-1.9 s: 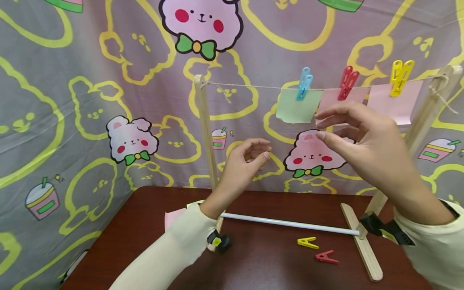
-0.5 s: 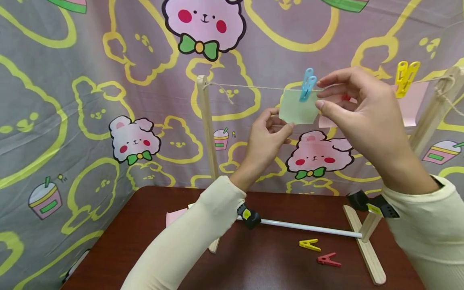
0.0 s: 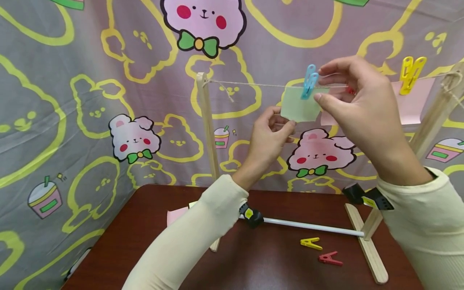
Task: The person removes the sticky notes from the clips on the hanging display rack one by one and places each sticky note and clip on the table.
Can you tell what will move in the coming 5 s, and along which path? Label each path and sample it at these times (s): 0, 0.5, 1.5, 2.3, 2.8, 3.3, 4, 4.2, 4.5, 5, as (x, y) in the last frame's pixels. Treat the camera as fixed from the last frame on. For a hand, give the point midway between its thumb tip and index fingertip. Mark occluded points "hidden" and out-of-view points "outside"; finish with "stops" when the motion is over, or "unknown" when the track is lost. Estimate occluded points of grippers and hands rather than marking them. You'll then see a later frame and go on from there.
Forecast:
green sticky note: (302, 105) (302, 106) (301, 108) (300, 108) (301, 108) (296, 112) (284, 125) (280, 134) (277, 146) (268, 168)
blue clothespin: (310, 82) (310, 81) (309, 83) (309, 88) (309, 87) (311, 81) (321, 97) (328, 107) (331, 122) (342, 145)
left hand: (294, 117) (296, 118) (295, 118) (294, 118) (295, 118) (289, 123) (276, 134) (271, 142) (266, 151) (257, 171)
right hand: (317, 82) (313, 79) (309, 74) (311, 84) (313, 80) (317, 75) (329, 94) (335, 107) (339, 121) (348, 145)

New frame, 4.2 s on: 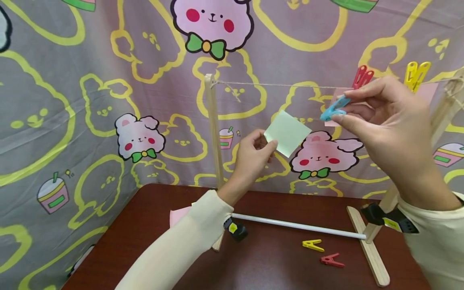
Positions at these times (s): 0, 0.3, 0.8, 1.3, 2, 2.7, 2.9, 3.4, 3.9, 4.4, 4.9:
green sticky note: (287, 134) (284, 145) (275, 167) (257, 190) (224, 198) (197, 210) (196, 215) (200, 226) (202, 227) stops
blue clothespin: (334, 109) (337, 123) (347, 145) (348, 179) (345, 200) (345, 221) (345, 226) (347, 239) (346, 255) (343, 271) (342, 275)
left hand: (276, 142) (271, 151) (262, 170) (245, 188) (212, 197) (185, 209) (185, 213) (189, 220) stops
right hand: (341, 108) (345, 122) (352, 145) (352, 178) (351, 201) (351, 221) (351, 227) (352, 239) (349, 253) (348, 270) (348, 278)

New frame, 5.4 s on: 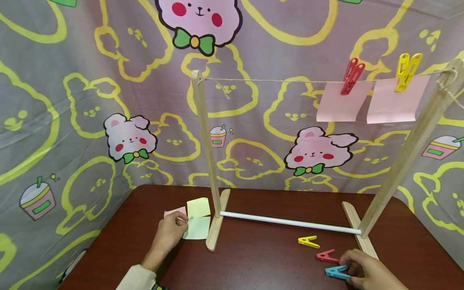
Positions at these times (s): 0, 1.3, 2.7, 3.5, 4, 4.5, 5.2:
left hand: (185, 224) (195, 219) (242, 189) (274, 166) (297, 146) (318, 129) (332, 112)
right hand: (344, 275) (346, 254) (348, 203) (350, 168) (362, 138) (362, 112) (366, 78)

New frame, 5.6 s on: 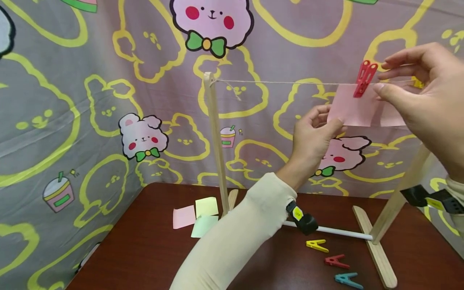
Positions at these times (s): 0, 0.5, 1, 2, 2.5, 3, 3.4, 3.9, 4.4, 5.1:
pink sticky note: (354, 106) (353, 107) (355, 107) (353, 108) (351, 107) (348, 109) (344, 111) (325, 119) (311, 130) (295, 158)
red clothespin: (365, 79) (366, 80) (366, 80) (363, 83) (361, 86) (365, 80) (367, 81) (373, 91) (373, 109) (364, 142)
left hand: (343, 114) (343, 112) (344, 113) (344, 111) (342, 112) (339, 115) (333, 118) (315, 124) (301, 135) (287, 156)
right hand: (383, 71) (371, 67) (367, 68) (368, 73) (368, 77) (374, 75) (378, 75) (383, 86) (382, 103) (370, 138)

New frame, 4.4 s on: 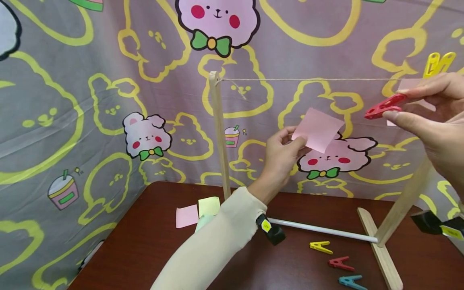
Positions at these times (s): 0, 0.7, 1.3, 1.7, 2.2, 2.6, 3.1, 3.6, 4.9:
pink sticky note: (318, 130) (302, 158) (274, 179) (240, 194) (201, 205) (186, 213) (181, 226) (183, 229) (186, 229)
red clothespin: (384, 107) (374, 141) (364, 169) (362, 182) (360, 196) (357, 208) (354, 220) (354, 228) (348, 246)
left hand: (308, 134) (293, 156) (262, 173) (227, 186) (188, 199) (176, 212) (171, 222) (172, 225) (174, 224)
right hand: (394, 100) (381, 137) (372, 170) (367, 181) (367, 198) (363, 210) (358, 222) (360, 228) (351, 246)

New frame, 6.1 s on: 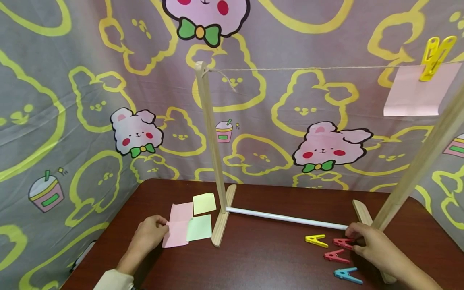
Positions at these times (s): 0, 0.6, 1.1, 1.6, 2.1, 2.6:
left hand: (165, 227) (166, 221) (177, 210) (195, 201) (218, 195) (253, 185)
right hand: (350, 243) (351, 240) (356, 230) (361, 218) (369, 201) (382, 181)

